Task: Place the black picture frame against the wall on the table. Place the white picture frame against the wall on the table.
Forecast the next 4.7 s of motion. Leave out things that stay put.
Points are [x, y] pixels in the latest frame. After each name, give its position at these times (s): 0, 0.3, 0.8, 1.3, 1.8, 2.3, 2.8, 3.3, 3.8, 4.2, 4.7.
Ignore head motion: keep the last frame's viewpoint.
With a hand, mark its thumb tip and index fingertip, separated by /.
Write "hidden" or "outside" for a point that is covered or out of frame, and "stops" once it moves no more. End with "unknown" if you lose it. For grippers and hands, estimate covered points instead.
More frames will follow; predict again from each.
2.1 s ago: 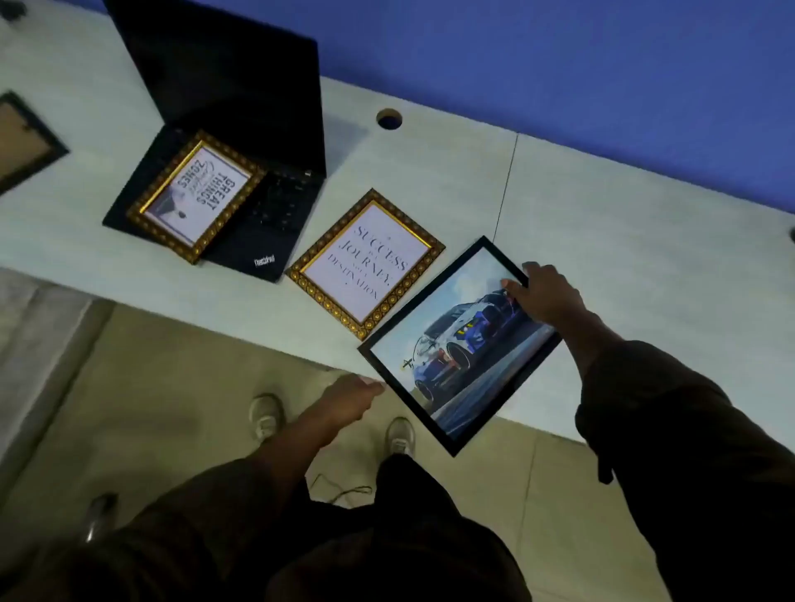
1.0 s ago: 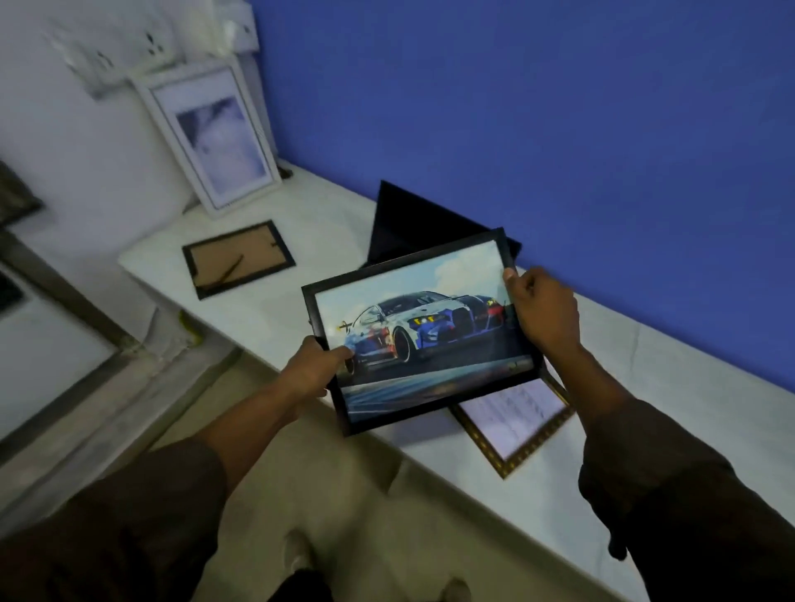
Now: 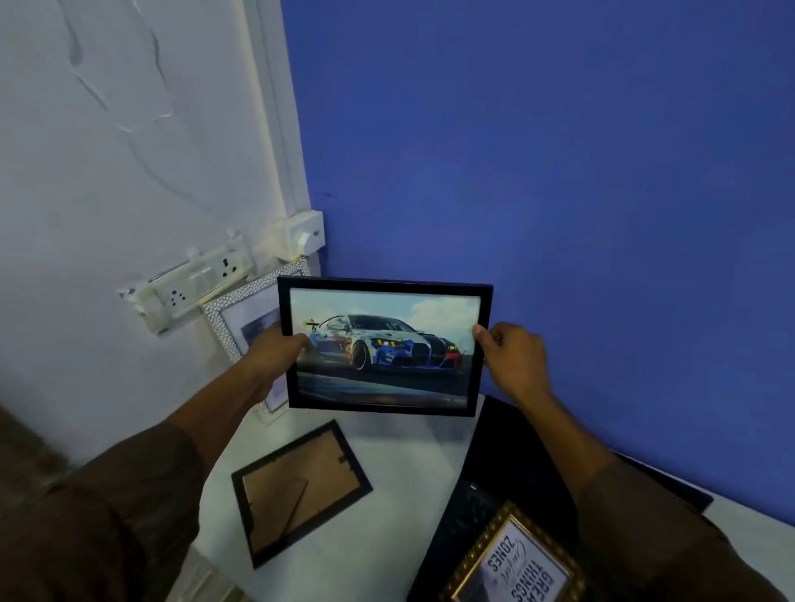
black frame with race car picture: [384, 346] [399, 334] [433, 366] [438, 368] [436, 363] [399, 336] stops
white patterned 'Small Steps' frame: [255, 325] [255, 325] [255, 325] [255, 325] [255, 325] [255, 325] [255, 325] [288, 343] [285, 344] [343, 391] [550, 454]
left hand: [306, 345]/[311, 331] [331, 313]/[344, 305] [371, 333]/[373, 330] [382, 330]/[377, 323] [378, 335]/[363, 325] [309, 373]/[292, 370] [248, 385]/[233, 376] [249, 384]/[250, 386] [255, 316]/[260, 313] [344, 341]/[351, 335] [475, 462]/[485, 424]
right hand: [479, 324]/[494, 357] [475, 320]/[482, 343] [471, 354]/[480, 365] [470, 355]/[483, 369] [473, 348]/[500, 351] [365, 338]/[378, 333] [314, 319]/[326, 311] [315, 312]/[320, 313] [361, 325]/[372, 351] [372, 354]/[393, 341] [696, 443]/[712, 505]

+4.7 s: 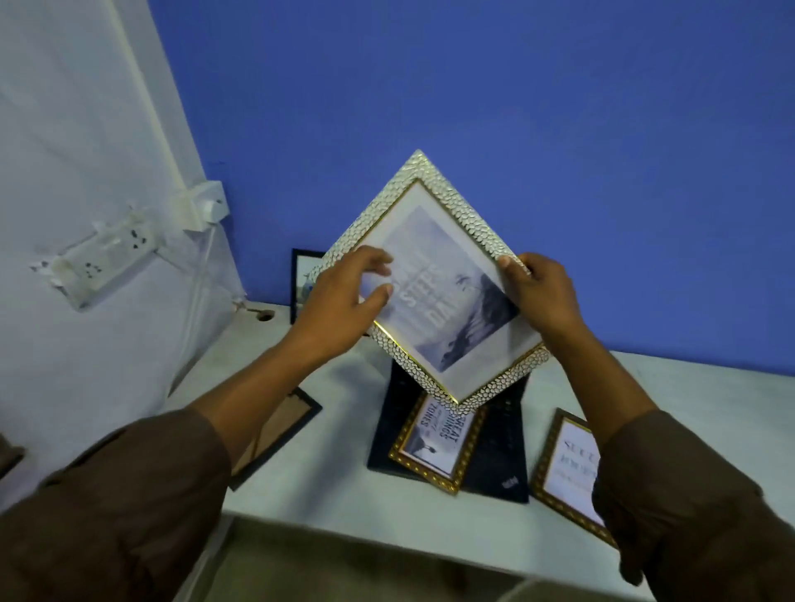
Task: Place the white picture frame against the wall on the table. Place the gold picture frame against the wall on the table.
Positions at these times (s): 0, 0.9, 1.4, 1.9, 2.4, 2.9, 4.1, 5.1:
white patterned 'Small Steps' frame: [435, 285] [665, 275] [611, 305] [598, 310] stops
gold 'Success is a Journey' frame: [579, 474] [579, 474] [579, 474] [579, 474] [579, 474] [577, 489] [434, 458] [194, 354]
left hand: [389, 285]/[391, 264] [612, 287]/[617, 288] [569, 302]/[569, 305] [571, 312]/[562, 317] [583, 411]/[558, 412] [577, 444]/[559, 452] [390, 459]/[402, 452] [140, 368]/[148, 365]
right hand: [505, 254]/[519, 287] [745, 280]/[728, 296] [660, 323]/[668, 325] [652, 329]/[650, 333] [651, 445]/[653, 450] [645, 487]/[645, 490] [492, 436]/[483, 449] [225, 313]/[227, 323]

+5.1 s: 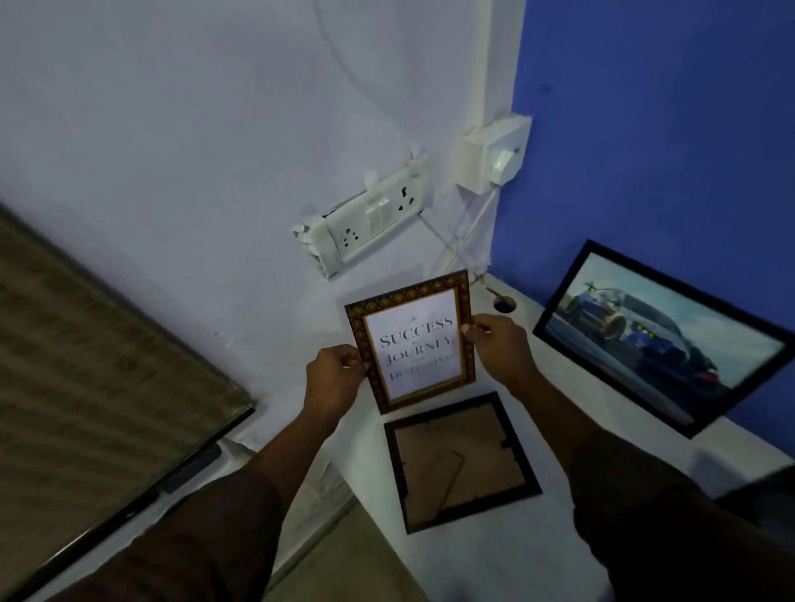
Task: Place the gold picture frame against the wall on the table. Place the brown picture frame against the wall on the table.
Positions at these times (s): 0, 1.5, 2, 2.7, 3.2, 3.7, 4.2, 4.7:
gold 'Success is a Journey' frame: [415, 343] [418, 320] stops
brown 'Stay Focused' frame: [460, 460] [452, 463] [457, 454] [505, 573] outside outside outside outside
left hand: [361, 371]/[368, 371] [417, 475]/[402, 473] [435, 489]/[406, 454] outside outside outside outside outside
right hand: [468, 328]/[465, 338] [504, 443]/[524, 432] [503, 431]/[506, 449] outside outside unknown

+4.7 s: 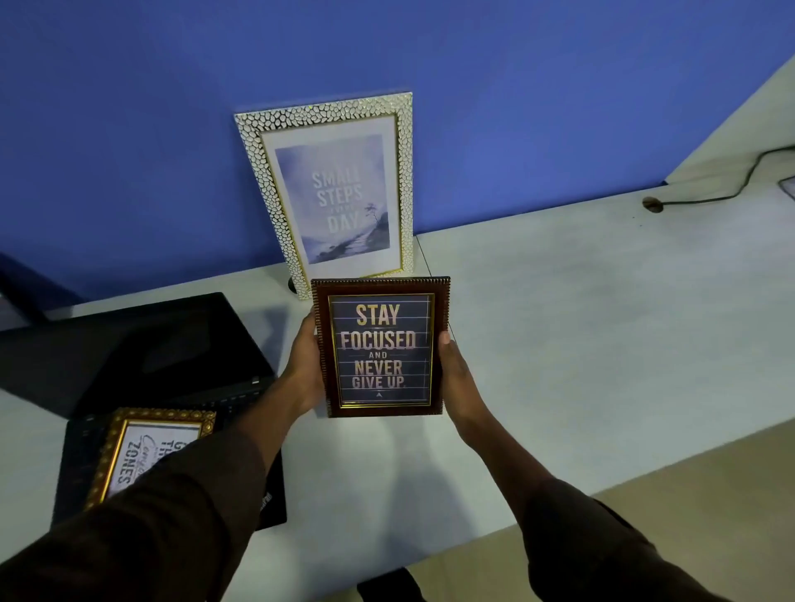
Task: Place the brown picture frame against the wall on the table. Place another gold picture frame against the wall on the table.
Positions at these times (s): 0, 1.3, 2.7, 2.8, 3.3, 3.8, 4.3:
brown 'Stay Focused' frame: [380, 348] [413, 347] [413, 347] [413, 347] [413, 347] hidden hidden
gold 'Great Things' frame: [149, 462] [156, 481] [122, 465] [84, 479] outside outside outside
left hand: [324, 309]/[360, 323] [113, 521]/[175, 516] outside outside outside outside outside
right hand: [438, 334]/[419, 338] [327, 495]/[319, 488] [97, 472]/[100, 454] [48, 473]/[42, 461] outside outside outside

